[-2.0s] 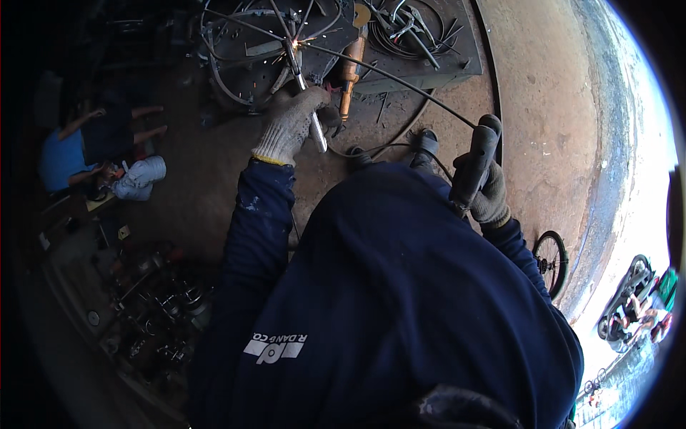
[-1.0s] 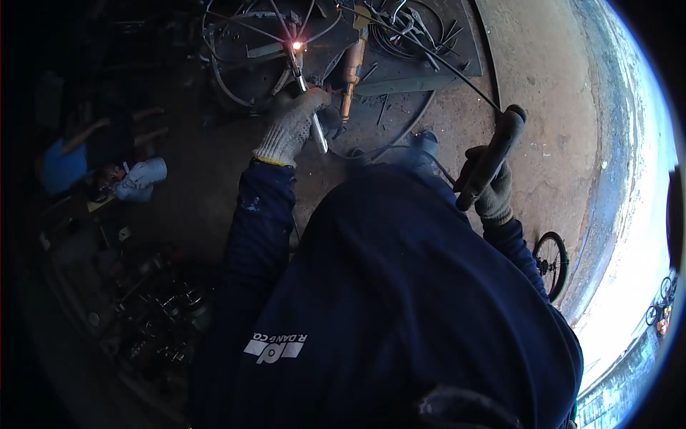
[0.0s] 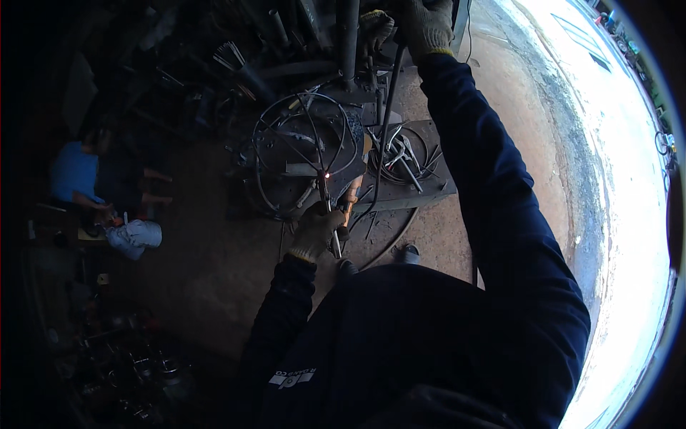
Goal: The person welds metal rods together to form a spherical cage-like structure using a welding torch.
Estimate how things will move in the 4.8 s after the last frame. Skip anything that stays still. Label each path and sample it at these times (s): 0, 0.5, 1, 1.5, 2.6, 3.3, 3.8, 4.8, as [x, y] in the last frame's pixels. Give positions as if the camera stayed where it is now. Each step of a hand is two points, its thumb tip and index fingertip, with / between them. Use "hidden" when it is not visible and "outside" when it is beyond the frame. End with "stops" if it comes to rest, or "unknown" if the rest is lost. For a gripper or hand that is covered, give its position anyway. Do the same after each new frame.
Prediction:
dome-shaped metal rod cage: [305, 137] [305, 136] [302, 140] [306, 142] [311, 139] [316, 125] [311, 122] [285, 130]
silver locking pliers: [330, 217] [332, 218] [332, 218] [330, 210] [332, 211] [369, 221] [349, 210] [415, 168]
left hand: [341, 215]/[341, 216] [339, 220]/[339, 222] [340, 221]/[339, 221] [343, 212]/[340, 214] [285, 173]/[301, 146] [290, 161]/[299, 131] [299, 146]/[308, 110] [278, 157]/[278, 126]
right hand: outside outside [368, 85]/[380, 66] [323, 256]/[339, 223] [329, 249]/[327, 241] [367, 259]/[362, 236] [339, 249]/[346, 238] [408, 185]/[415, 192]

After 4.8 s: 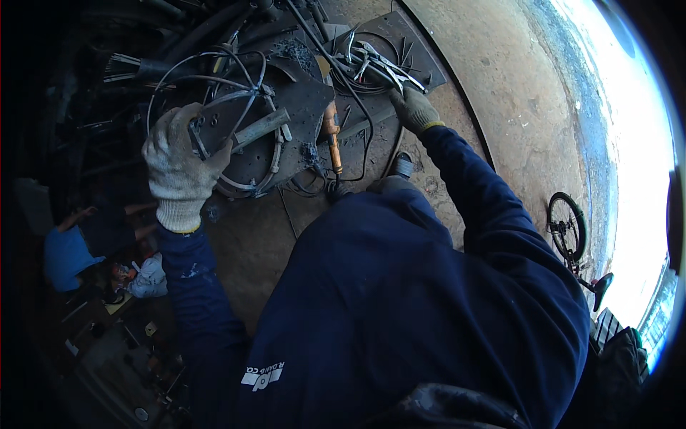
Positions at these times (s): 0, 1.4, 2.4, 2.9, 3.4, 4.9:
dome-shaped metal rod cage: [209, 102] [177, 90] [246, 135] [241, 94] [237, 114] [251, 115]
silver locking pliers: [390, 71] [373, 57] stops
left hand: [220, 136]/[197, 103] [201, 127]/[148, 110] [167, 115]/[203, 124] [183, 163]/[203, 133] [184, 146]/[194, 131] [210, 103]/[220, 102]
right hand: [391, 93]/[402, 97] [361, 77]/[369, 68] [324, 107]/[298, 104] [317, 114]/[299, 99] [289, 149]/[276, 144] unknown

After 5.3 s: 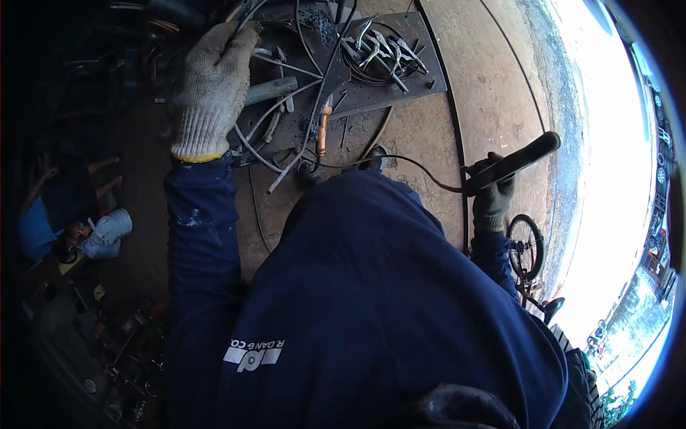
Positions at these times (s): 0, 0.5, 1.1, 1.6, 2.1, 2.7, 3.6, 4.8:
black welding electrode holder with rod: [512, 164] [452, 195] [435, 197] [431, 195] [432, 195] [432, 195] [432, 195] [425, 107]
dome-shaped metal rod cage: [287, 77] [305, 84] [313, 84] [317, 81] [319, 83] [319, 84] [317, 81] [305, 82]
left hand: [250, 33]/[253, 29] [295, 15]/[286, 1] [309, 16]/[300, 4] [327, 7]/outside [336, 10]/outside [338, 9]/outside [333, 8]/outside [283, 18]/[279, 9]
right hand: [483, 168]/[491, 152] [433, 207]/[444, 183] [420, 208]/[433, 188] [419, 208]/[430, 187] [419, 209]/[430, 188] [428, 200]/[431, 182] [420, 208]/[431, 190] [418, 131]/[421, 121]

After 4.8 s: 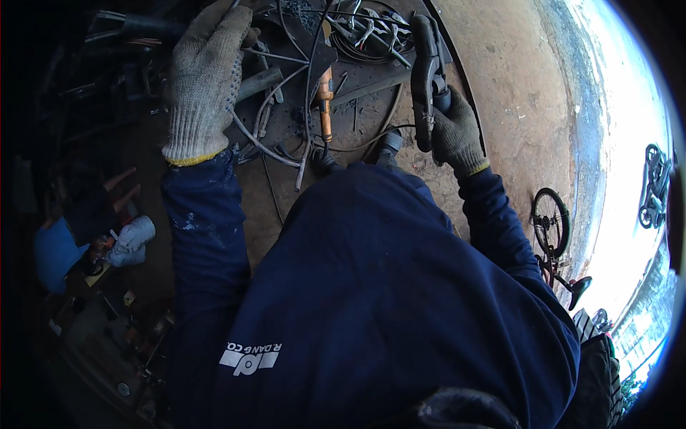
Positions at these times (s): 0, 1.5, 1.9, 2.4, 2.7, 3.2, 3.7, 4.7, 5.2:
black welding electrode holder with rod: [426, 79] [445, 89] [442, 87] [437, 81] [466, 102] [452, 165] [449, 164] [448, 164] [457, 163]
left hand: [242, 12]/[243, 3] [243, 12]/[240, 5] [242, 15]/[241, 8] [241, 23]/[241, 9] [245, 11]/[243, 8] [252, 2]/outside [248, 8]/[250, 2] outside [251, 7]/[246, 1]
right hand: [421, 105]/[424, 95] [435, 105]/[431, 94] [431, 101]/[428, 97] [432, 102]/[430, 96] [446, 115]/[445, 102] [433, 184]/[443, 161] [432, 181]/[442, 161] [434, 181]/[443, 161] [439, 180]/[446, 160]

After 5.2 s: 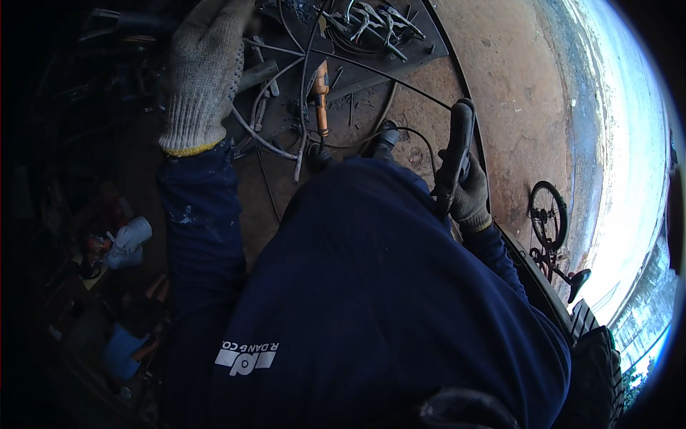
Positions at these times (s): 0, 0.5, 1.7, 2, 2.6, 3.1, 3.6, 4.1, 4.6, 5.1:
black welding electrode holder with rod: [456, 156] [447, 153] [417, 63] [427, 60] [421, 59] [426, 61] [477, 150] [448, 157] stops
left hand: outside [244, 1]/outside [240, 5]/outside [239, 4]/outside [242, 3]/outside [245, 8]/outside [235, 3]/outside outside stops
right hand: [437, 172]/[444, 152] [433, 172]/[441, 153] [420, 88]/[427, 77] [427, 81]/[431, 74] [426, 82]/[429, 72] [430, 87]/[429, 79] [450, 162]/[454, 140] [434, 174]/[443, 154] stops

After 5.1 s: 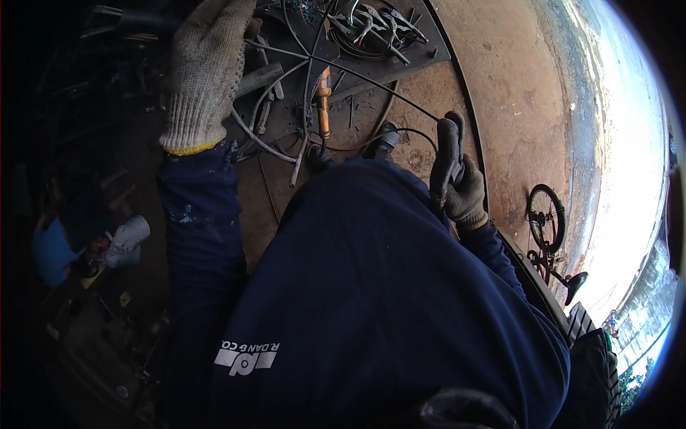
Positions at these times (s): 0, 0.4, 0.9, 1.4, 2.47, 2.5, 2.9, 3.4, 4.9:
black welding electrode holder with rod: [447, 159] [464, 147] [455, 150] [453, 146] [457, 149] [455, 149] [453, 151] [452, 152] [434, 53]
left hand: outside outside [260, 1]/outside [266, 1]/outside outside outside outside [262, 4]/outside [255, 6]/outside
right hand: [435, 178]/[442, 157] [451, 168]/[453, 150] [449, 177]/[455, 154] [449, 179]/[457, 154] [450, 180]/[459, 153] [450, 180]/[459, 153] [448, 182]/[457, 155] [446, 180]/[457, 154] [438, 80]/[439, 70]

